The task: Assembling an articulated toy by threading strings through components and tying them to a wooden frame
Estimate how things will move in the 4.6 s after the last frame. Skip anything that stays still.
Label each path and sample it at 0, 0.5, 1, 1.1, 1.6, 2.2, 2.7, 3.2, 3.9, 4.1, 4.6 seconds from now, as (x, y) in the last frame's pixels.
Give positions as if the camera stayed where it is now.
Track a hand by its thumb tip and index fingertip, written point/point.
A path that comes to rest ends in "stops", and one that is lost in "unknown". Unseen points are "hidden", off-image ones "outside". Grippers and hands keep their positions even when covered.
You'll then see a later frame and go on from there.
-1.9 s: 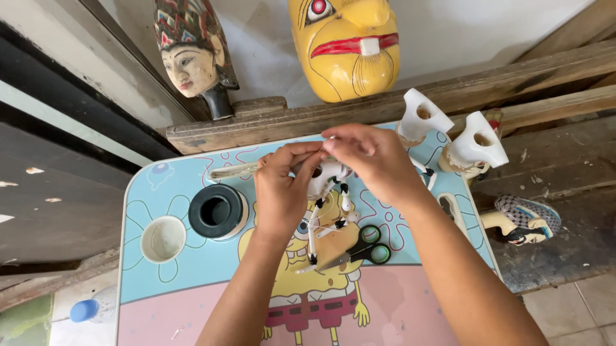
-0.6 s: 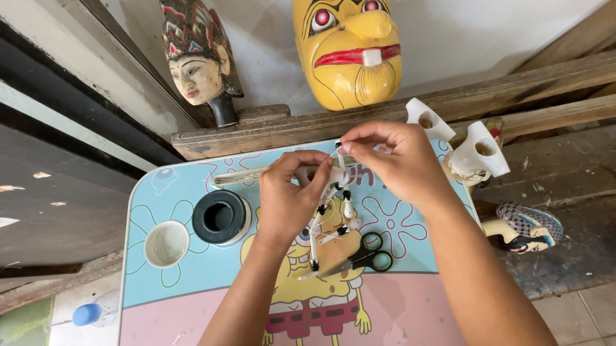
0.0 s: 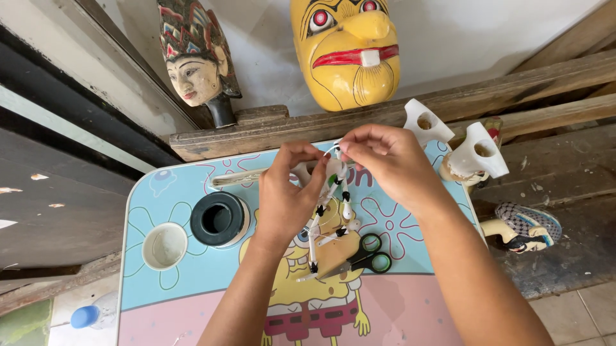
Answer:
white puppet torso: (318, 174) (318, 178) (324, 181) (324, 181) (324, 180) (319, 183) (304, 169) (304, 167) (310, 162) (314, 163) (317, 163)
short white string: (330, 150) (324, 157) (324, 156) (324, 156) (326, 154) (326, 157) (321, 157) (321, 149) (318, 144) (324, 143) (324, 142)
left hand: (324, 164)/(318, 155) (316, 158)/(324, 160) (318, 161)/(320, 158) (317, 160)/(319, 158) (319, 156)/(321, 154) (320, 185)/(314, 154) (298, 168)/(299, 150) (308, 165)/(309, 147) (306, 155)/(305, 142) (318, 157)/(317, 145) (319, 155)/(317, 151)
right hand: (347, 149)/(339, 145) (329, 168)/(323, 159) (332, 162)/(324, 154) (332, 162)/(326, 151) (334, 153)/(326, 146) (340, 156)/(334, 146) (333, 160)/(328, 152) (336, 151)/(331, 141) (333, 147)/(331, 136) (334, 147)/(331, 134) (339, 144)/(335, 119)

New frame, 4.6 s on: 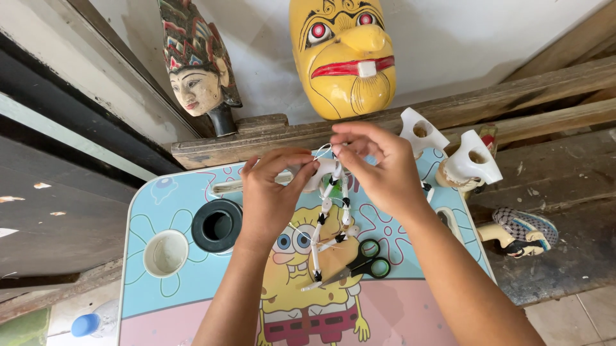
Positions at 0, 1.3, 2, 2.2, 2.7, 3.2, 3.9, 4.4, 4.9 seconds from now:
jointed white puppet arm with black bands: (345, 195) (345, 201) (347, 205) (347, 210) (348, 207) (347, 209) (347, 201) stops
short white string: (322, 150) (315, 155) (313, 157) (311, 157) (314, 158) (312, 159) (316, 157) (316, 159) (317, 162)
left hand: (317, 163)/(315, 159) (307, 165)/(310, 154) (303, 164)/(310, 159) (307, 162)/(310, 158) (305, 169)/(309, 159) stops
right hand: (336, 152)/(332, 128) (320, 161)/(318, 157) (322, 160)/(314, 158) (320, 164)/(313, 165) (323, 162)/(319, 160) (320, 164)/(316, 170) (319, 161)/(320, 148) (321, 165)/(320, 156) (324, 167)/(320, 159)

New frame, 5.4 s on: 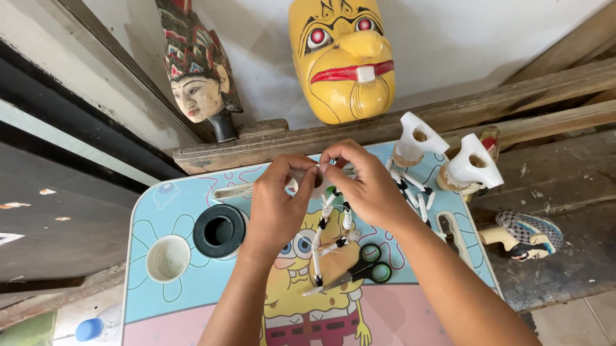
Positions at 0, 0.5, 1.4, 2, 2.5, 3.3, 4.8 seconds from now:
short white string: (319, 165) (321, 164) (321, 169) (319, 167) (319, 168) (324, 164) (332, 181)
right hand: (326, 166)/(319, 162) (329, 166)/(321, 164) (331, 170)/(321, 168) (327, 169)/(323, 169) (329, 169)/(321, 169) (332, 159)/(325, 159) (338, 184)/(336, 180)

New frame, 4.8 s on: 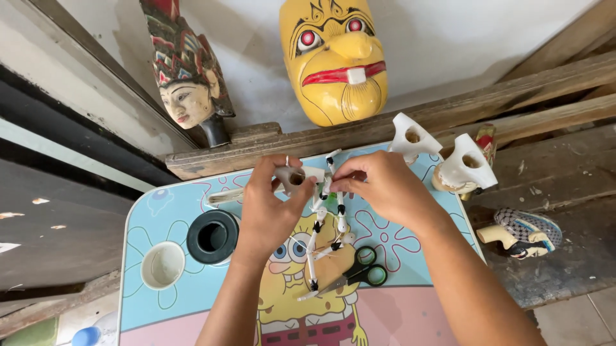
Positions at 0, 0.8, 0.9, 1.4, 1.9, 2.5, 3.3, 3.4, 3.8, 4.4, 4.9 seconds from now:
white puppet torso: (298, 181) (302, 184) (301, 184) (304, 188) (302, 192) (297, 192) (302, 193) (306, 196) (327, 195) (325, 197) (318, 196)
jointed white puppet arm with black bands: (340, 200) (340, 201) (340, 201) (340, 202) (339, 198) (337, 197) (344, 197) (344, 196) (357, 189) (345, 191) (337, 185)
short white string: (325, 185) (328, 186) (328, 185) (329, 184) (331, 182) (336, 178) (330, 171) (329, 174) (334, 170) (321, 175) (317, 158)
left hand: (311, 182)/(298, 167) (328, 192)/(309, 153) (327, 191)/(307, 151) (332, 191)/(321, 162) (327, 192)/(326, 180) (324, 192)/(319, 181) (316, 187)/(311, 175) (317, 191)/(316, 178) (328, 189)/(334, 177) (313, 185)/(321, 184) (311, 179)/(317, 179)
right hand: (331, 187)/(329, 184) (333, 186)/(332, 181) (336, 184)/(331, 180) (331, 186)/(331, 183) (336, 183)/(339, 182) (355, 173)/(351, 173) (345, 169)/(339, 168) (344, 167)/(340, 166) (342, 165)/(337, 161) (330, 167)/(326, 164) (333, 172)/(320, 160)

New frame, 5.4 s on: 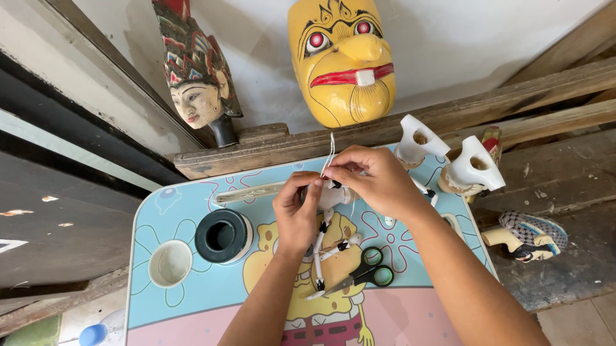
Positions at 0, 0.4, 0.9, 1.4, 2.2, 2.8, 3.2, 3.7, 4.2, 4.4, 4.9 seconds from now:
short white string: (330, 157) (316, 178) (317, 178) (320, 175) (325, 176) (325, 182) (317, 183) (315, 182) (321, 186) (320, 188) (322, 183)
left hand: (319, 180)/(325, 179) (308, 178)/(312, 178) (299, 181)/(302, 184) (309, 181)/(312, 178) (316, 184)/(321, 183) (317, 182)/(315, 179) (315, 182)/(305, 186) (307, 180)/(296, 187) (315, 180)/(305, 190) stops
right hand: (327, 173)/(322, 170) (331, 176)/(327, 174) (331, 173)/(332, 172) (322, 184)/(318, 177) (321, 183)/(317, 174) (326, 192)/(320, 176) (324, 191)/(316, 179) (321, 190)/(315, 177) (323, 180)/(318, 177) (325, 185)/(321, 183) (329, 180)/(323, 178)

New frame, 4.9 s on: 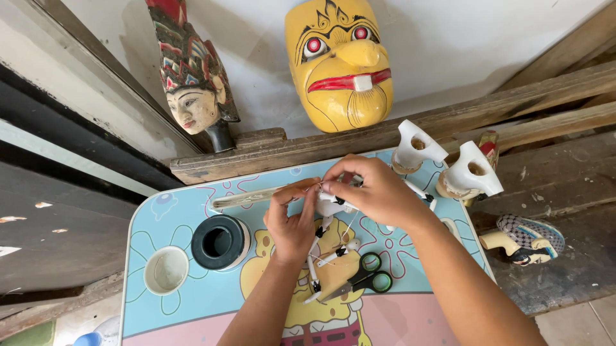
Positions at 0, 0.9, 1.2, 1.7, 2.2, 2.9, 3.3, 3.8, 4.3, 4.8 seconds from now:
left hand: (316, 186)/(305, 197) (307, 184)/(302, 193) (299, 186)/(293, 194) (297, 186)/(287, 200) (291, 187)/(301, 189) (310, 197)/(306, 209) (315, 198)/(303, 214) (312, 201)/(304, 220) (312, 208)/(321, 215) (316, 195)/(323, 186)
right hand: (328, 186)/(321, 184) (341, 176)/(336, 175) (349, 170)/(341, 174) (349, 178)/(343, 180) (344, 169)/(335, 169) (344, 179)/(338, 193) (327, 189)/(346, 201) (327, 187)/(344, 200) (327, 185)/(341, 196) (321, 180)/(324, 178)

